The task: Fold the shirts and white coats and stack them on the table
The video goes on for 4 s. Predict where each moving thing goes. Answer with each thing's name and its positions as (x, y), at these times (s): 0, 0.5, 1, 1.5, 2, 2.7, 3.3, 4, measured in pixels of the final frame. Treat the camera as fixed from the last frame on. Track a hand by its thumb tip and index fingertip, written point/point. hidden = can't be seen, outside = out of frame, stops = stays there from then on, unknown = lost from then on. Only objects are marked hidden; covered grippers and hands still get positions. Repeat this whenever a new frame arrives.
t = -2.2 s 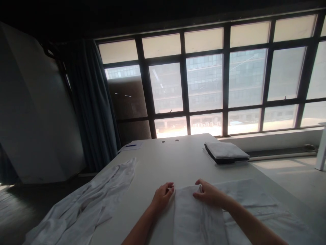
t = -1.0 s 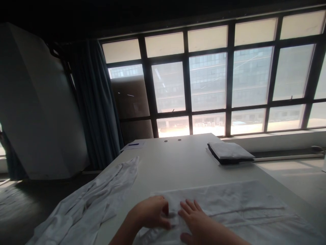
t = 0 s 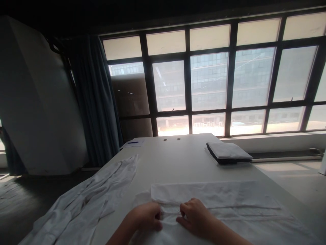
white coat: (218, 212) (214, 213) (212, 211) stops
left hand: (158, 229)/(157, 226) (149, 220)/(149, 225) (147, 217)/(146, 218) (143, 214)/(142, 216) (137, 214)/(137, 219) (160, 227)/(161, 203) (150, 214)/(139, 197) (144, 218)/(141, 195)
right hand: (179, 220)/(182, 218) (178, 216)/(181, 216) (177, 219)/(181, 217) (179, 210)/(182, 211) (181, 211)/(178, 200) (175, 214)/(170, 200) (175, 214)/(168, 202) (174, 218)/(168, 204)

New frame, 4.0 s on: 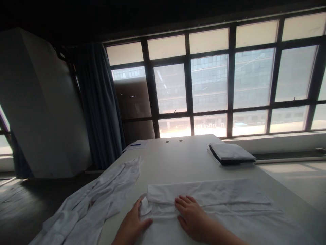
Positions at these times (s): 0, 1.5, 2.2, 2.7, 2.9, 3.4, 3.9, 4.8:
white coat: (214, 212) (220, 209) (215, 212) (223, 211) stops
left hand: (149, 218)/(145, 196) (174, 204)/(171, 183) (155, 205)/(157, 186) (178, 205)/(176, 183) (198, 225)/(195, 196) (169, 187)/(170, 183) (173, 191)/(172, 199) (173, 192)/(172, 199)
right hand: (179, 218)/(172, 204) (176, 236)/(172, 210) (175, 230)/(169, 210) (185, 186)/(181, 189) (194, 173)/(189, 182) (195, 196)/(191, 188) (193, 196)/(193, 195) (192, 192)/(191, 190)

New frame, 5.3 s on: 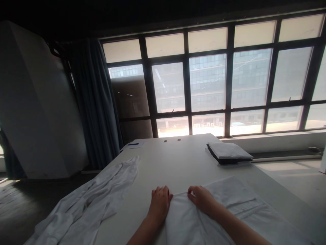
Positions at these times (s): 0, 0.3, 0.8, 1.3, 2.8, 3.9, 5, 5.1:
white coat: (220, 211) (219, 211) (220, 211) (214, 208) (214, 208) (212, 210) (188, 213) (188, 213)
left hand: (170, 193)/(170, 196) (172, 199)/(175, 196) outside/(188, 200) (173, 205)/(169, 196) (157, 244)/(160, 237) outside/(178, 201) (173, 242)/(175, 196) (173, 240)/(175, 196)
right hand: (190, 195)/(188, 195) (190, 195)/(188, 195) (191, 186)/(188, 187) (184, 241)/(177, 221) (181, 236)/(187, 234) (194, 201)/(194, 184) (215, 186)/(221, 186) (211, 186)/(217, 187)

